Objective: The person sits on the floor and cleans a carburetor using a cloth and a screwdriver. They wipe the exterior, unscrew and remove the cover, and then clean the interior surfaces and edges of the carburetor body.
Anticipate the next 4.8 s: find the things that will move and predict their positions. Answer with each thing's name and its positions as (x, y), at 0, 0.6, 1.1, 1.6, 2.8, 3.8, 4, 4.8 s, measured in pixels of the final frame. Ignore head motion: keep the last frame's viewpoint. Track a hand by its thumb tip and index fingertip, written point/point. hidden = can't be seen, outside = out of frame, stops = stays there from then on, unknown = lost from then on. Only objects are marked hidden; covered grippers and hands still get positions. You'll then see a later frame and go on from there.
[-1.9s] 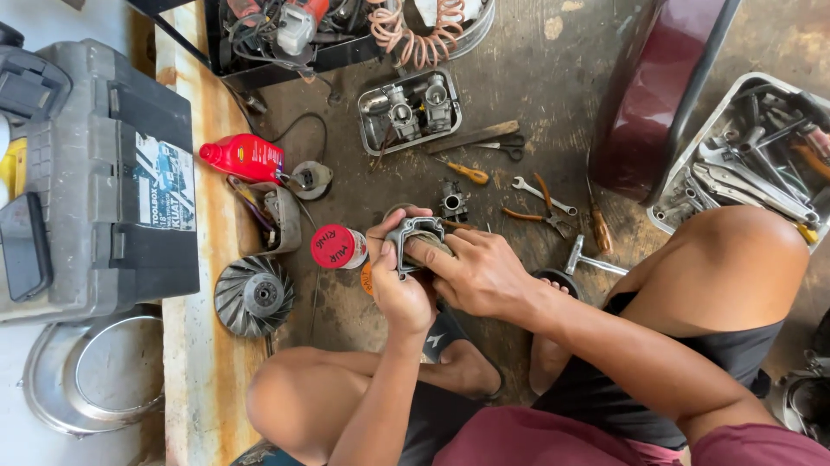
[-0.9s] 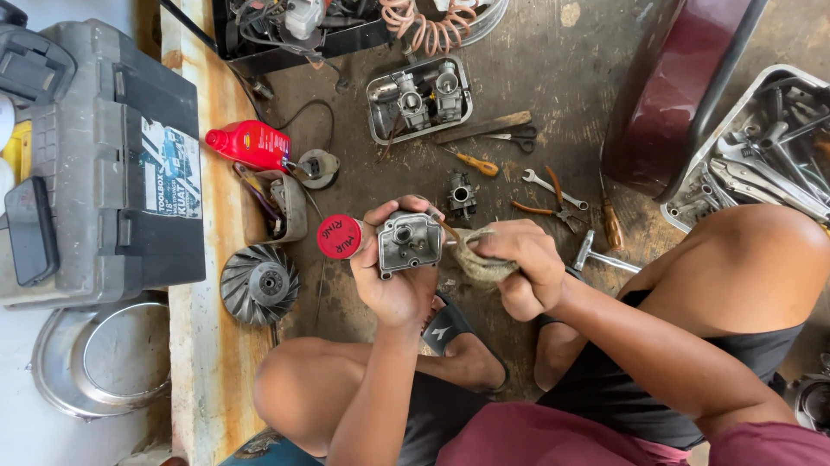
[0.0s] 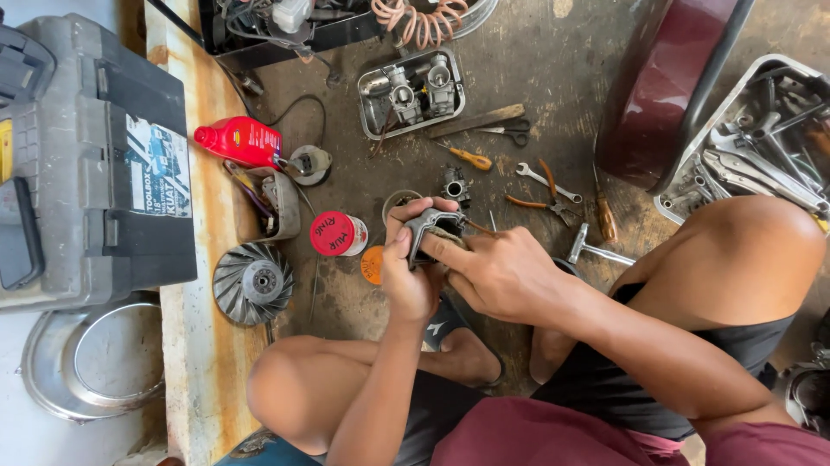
gray metal carburetor float bowl cover: (432, 233) (439, 224) (439, 226) (430, 227) (403, 244) (409, 229) (404, 234) (411, 248)
dirty olive-beige cloth: (447, 241) (448, 234) (449, 248) (474, 288) (490, 299) (429, 238) (421, 241) (434, 268)
left hand: (402, 235)/(427, 206) (421, 218)/(438, 206) (422, 220)/(439, 206) (407, 226)/(430, 210) (366, 243)/(394, 213) (376, 213)/(405, 200) (373, 220)/(409, 207) (389, 222)/(422, 219)
right hand: (458, 268)/(420, 233) (464, 257)/(432, 240) (462, 254)/(432, 251) (459, 256)/(421, 252) (498, 279)/(456, 291) (450, 261)/(417, 236) (441, 272)/(411, 242) (441, 279)/(416, 264)

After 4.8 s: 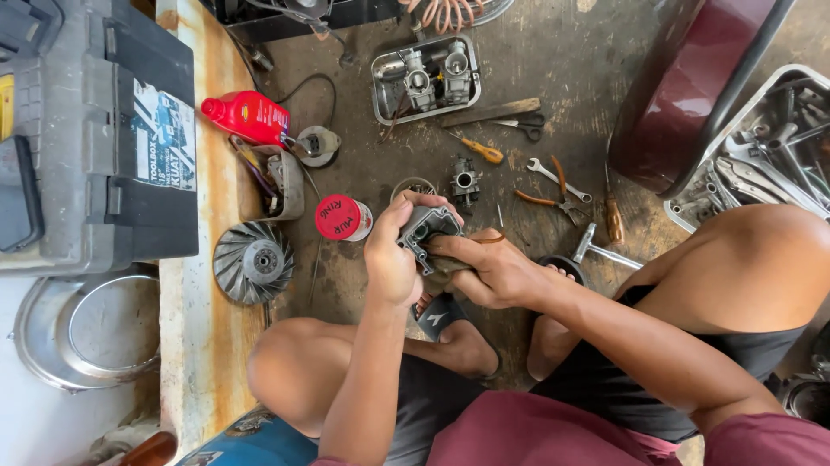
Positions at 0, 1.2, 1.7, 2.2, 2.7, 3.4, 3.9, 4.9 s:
gray metal carburetor float bowl cover: (425, 234) (389, 229) (398, 217) (420, 211) (419, 212) (432, 218) (423, 211) (429, 224)
dirty olive-beige cloth: (447, 256) (479, 249) (470, 254) (456, 210) (461, 213) (451, 222) (447, 208) (475, 207)
left hand: (405, 206)/(438, 205) (349, 213)/(390, 192) (363, 209)/(389, 183) (389, 200)/(409, 175) (379, 187)/(413, 183) (405, 195)/(431, 191) (389, 194)/(423, 187) (367, 207)/(419, 187)
right hand: (453, 268)/(429, 251) (506, 248)/(484, 242) (476, 266)/(455, 233) (475, 230)/(445, 203) (480, 236)/(448, 193) (479, 236)/(444, 201) (467, 233)/(437, 193) (451, 257)/(470, 168)

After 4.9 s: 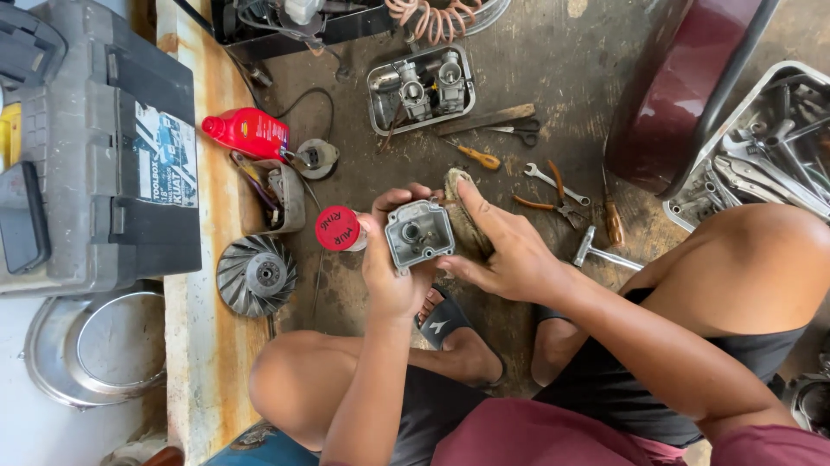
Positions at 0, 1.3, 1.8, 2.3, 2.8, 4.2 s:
dirty olive-beige cloth: (464, 216) (477, 219) (497, 239) (470, 260) (453, 255) (474, 247)
left hand: (357, 220)/(408, 199) (373, 218)/(415, 191) (369, 220)/(408, 195) (368, 224)/(404, 208) (368, 216)/(404, 196) (382, 206)/(418, 192)
right hand: (443, 266)/(457, 178) (453, 258)/(464, 186) (498, 253)/(490, 217) (481, 269)/(452, 259) (460, 268)/(433, 253) (457, 255)/(462, 238)

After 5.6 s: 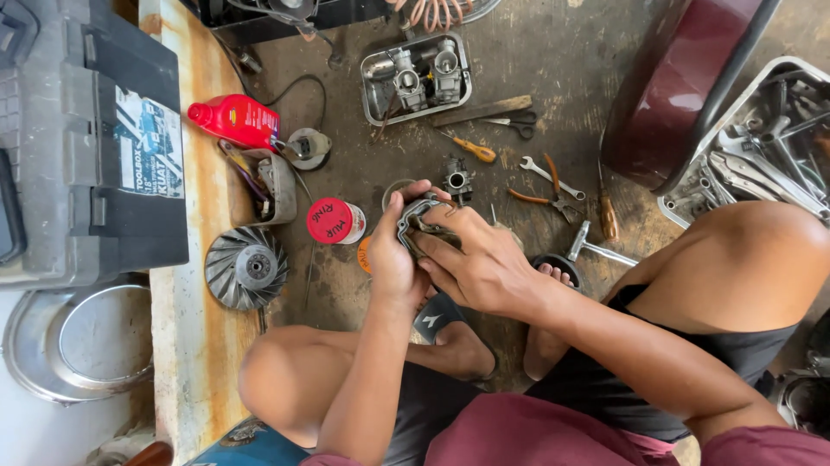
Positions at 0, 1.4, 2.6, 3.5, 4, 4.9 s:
dirty olive-beige cloth: (438, 237) (438, 242) (486, 257) (472, 271) (485, 243) (453, 222)
left hand: (391, 198)/(424, 185) (391, 202)/(423, 189) (370, 205)/(403, 191) (376, 218)/(410, 206) (376, 213)/(409, 197) (380, 201)/(414, 188)
right hand: (423, 258)/(412, 237) (429, 265)/(410, 241) (524, 206)/(486, 209) (482, 280)/(455, 266) (485, 257)/(459, 243) (455, 245)/(440, 226)

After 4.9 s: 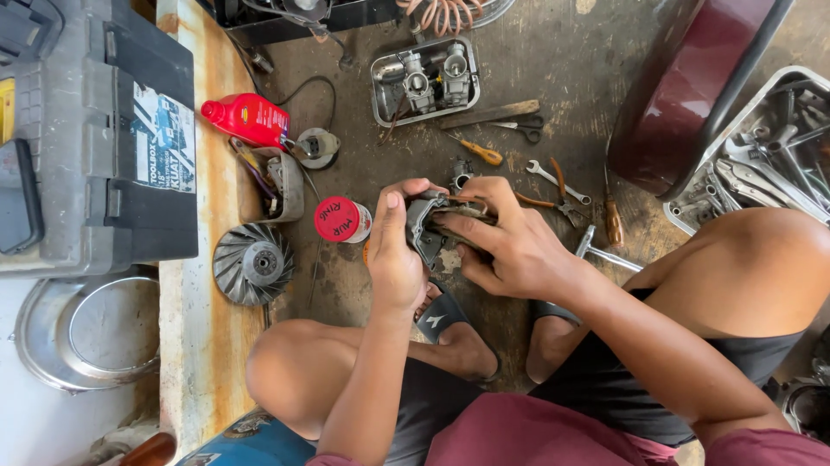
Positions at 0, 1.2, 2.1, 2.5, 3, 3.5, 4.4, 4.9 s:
gray metal carburetor float bowl cover: (425, 227) (429, 225) (438, 227) (437, 226) (408, 240) (414, 231) (441, 237) (441, 241)
dirty olive-beige cloth: (460, 220) (450, 228) (455, 238) (468, 219) (510, 248) (505, 239) (449, 205) (446, 214)
left hand: (388, 197)/(422, 186) (400, 197)/(430, 192) (404, 198)/(444, 194) (394, 202)/(433, 192) (356, 201)/(395, 192) (358, 196)/(405, 181) (408, 205)/(437, 195) (411, 208)/(430, 204)
right hand: (461, 243)/(447, 224) (447, 236)/(436, 224) (467, 241)/(439, 239) (474, 226)/(447, 235) (539, 199)/(519, 195) (507, 213)/(499, 199) (455, 216)/(449, 202) (461, 218)/(443, 208)

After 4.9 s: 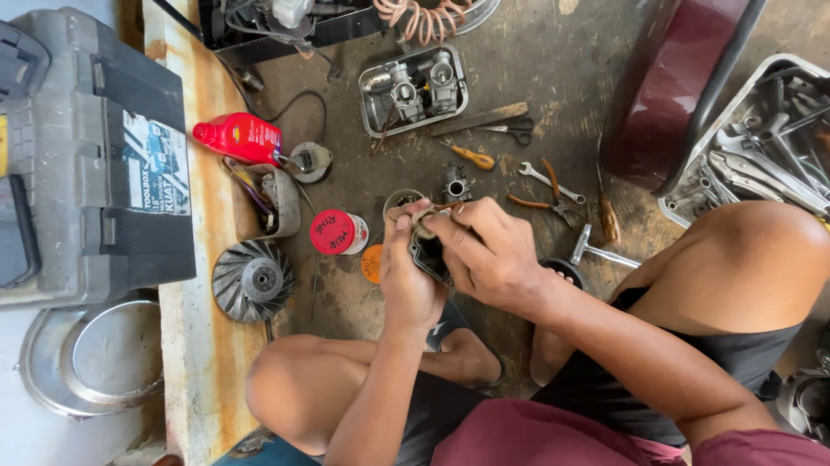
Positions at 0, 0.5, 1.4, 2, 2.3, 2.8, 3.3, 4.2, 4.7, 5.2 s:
dirty olive-beige cloth: (431, 225) (429, 218) (495, 232) (481, 238) (476, 238) (484, 275) (470, 265) (477, 260) (476, 269) (479, 261)
left hand: (398, 220)/(417, 215) (397, 221)/(417, 216) (393, 224)/(417, 215) (376, 226)/(411, 209) (388, 225)/(418, 211) (410, 233)/(431, 222) (411, 232)/(430, 227) (405, 230)/(424, 221) (416, 230)/(440, 227) (408, 236)/(430, 227)
right hand: (446, 229)/(427, 220) (438, 238)/(416, 224) (525, 196)/(514, 213) (491, 220)/(467, 206) (465, 232)/(456, 198) (441, 242)/(450, 208) (446, 233)/(454, 213) (470, 224)/(475, 213) (451, 238)/(444, 216) (461, 207)/(454, 208)

